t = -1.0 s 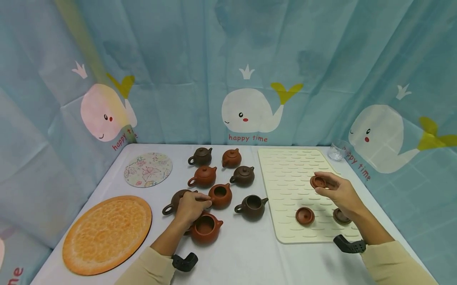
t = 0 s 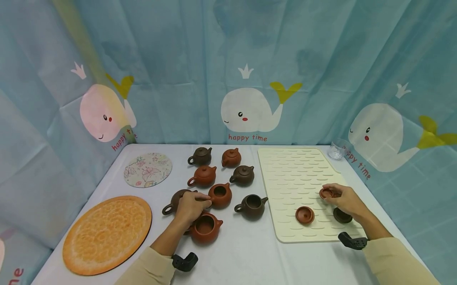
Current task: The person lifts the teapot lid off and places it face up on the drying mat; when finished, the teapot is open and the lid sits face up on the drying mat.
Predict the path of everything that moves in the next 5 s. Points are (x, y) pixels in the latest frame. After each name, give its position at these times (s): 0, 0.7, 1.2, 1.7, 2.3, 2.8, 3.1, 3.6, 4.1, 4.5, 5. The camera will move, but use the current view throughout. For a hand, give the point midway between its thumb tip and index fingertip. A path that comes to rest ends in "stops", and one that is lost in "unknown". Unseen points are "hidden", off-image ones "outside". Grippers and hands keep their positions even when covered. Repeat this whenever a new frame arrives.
left hand: (205, 202) (205, 202) (205, 202) (199, 195) (178, 182) (165, 190) (160, 197) (162, 204) stops
right hand: (320, 194) (322, 198) (324, 197) (328, 189) (326, 181) (319, 180) (312, 181) (297, 177) (279, 177) (261, 176) (237, 172)

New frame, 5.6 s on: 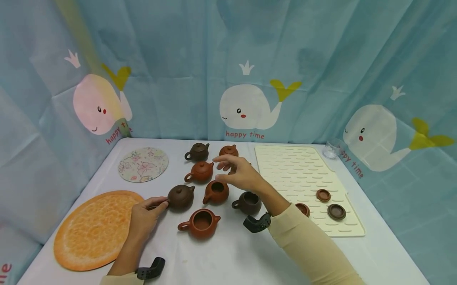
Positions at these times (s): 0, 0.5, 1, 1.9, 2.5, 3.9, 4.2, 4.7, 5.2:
dark brown clay teapot lid: (180, 192) (180, 192) (180, 192) (179, 192) (178, 189) (192, 179) (196, 178) (209, 175) (233, 171)
right hand: (209, 170) (188, 180) (177, 186) (172, 193) (174, 188) (190, 176) (195, 175) (203, 176) (229, 172)

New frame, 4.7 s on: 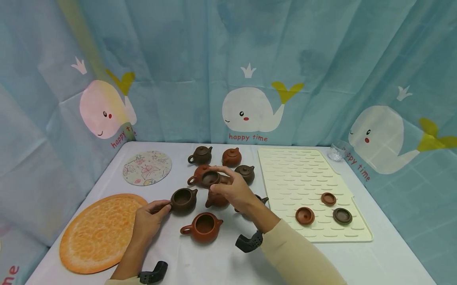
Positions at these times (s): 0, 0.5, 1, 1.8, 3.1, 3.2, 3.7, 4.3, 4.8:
dark brown clay teapot lid: (211, 178) (235, 174) (260, 177) (296, 182) (298, 193) stops
left hand: (163, 206) (163, 206) (163, 206) (164, 206) (164, 206) (164, 206) (164, 206) (159, 197) (173, 181)
right hand: (205, 179) (231, 175) (257, 180) (295, 183) (296, 193) (295, 193) (295, 192) (306, 181) (304, 171)

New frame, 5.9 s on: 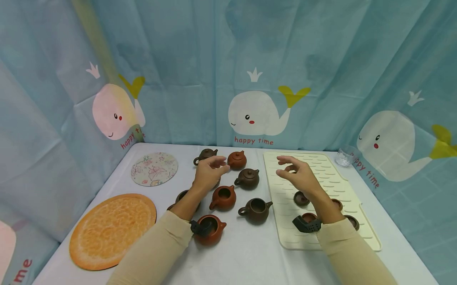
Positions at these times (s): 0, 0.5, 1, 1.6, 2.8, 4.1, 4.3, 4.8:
small dark brown clay teapot lid: (248, 173) (248, 173) (248, 173) (248, 173) (247, 172) (256, 167) (257, 167) (264, 163)
left hand: (223, 163) (232, 167) (234, 172) (236, 178) stops
right hand: (273, 165) (258, 163) (250, 164) (247, 169) (244, 173) (255, 167) (255, 162) (260, 160)

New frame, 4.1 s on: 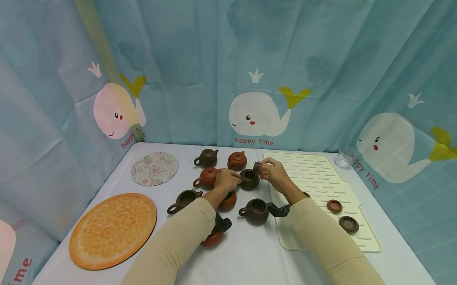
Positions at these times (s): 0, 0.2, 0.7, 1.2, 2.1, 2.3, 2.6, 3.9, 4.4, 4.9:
small dark brown clay teapot lid: (256, 167) (258, 167) (265, 164) (276, 163) (306, 166) (314, 167) (321, 170) (332, 190) stops
right hand: (256, 167) (255, 163) (261, 160) (272, 162) (302, 167) (310, 168) (318, 170) (330, 191) (328, 192) (329, 188)

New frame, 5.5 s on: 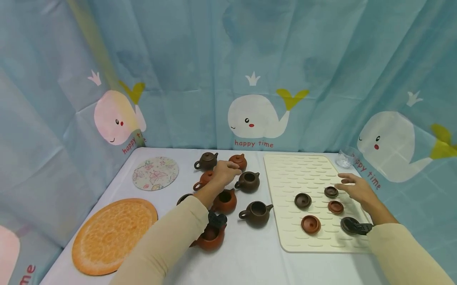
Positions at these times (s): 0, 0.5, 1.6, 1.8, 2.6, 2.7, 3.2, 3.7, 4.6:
left hand: (235, 170) (214, 160) (195, 180) stops
right hand: (334, 180) (326, 175) (284, 177) (279, 177) (251, 173) (246, 172) (227, 172) (214, 173) (203, 175)

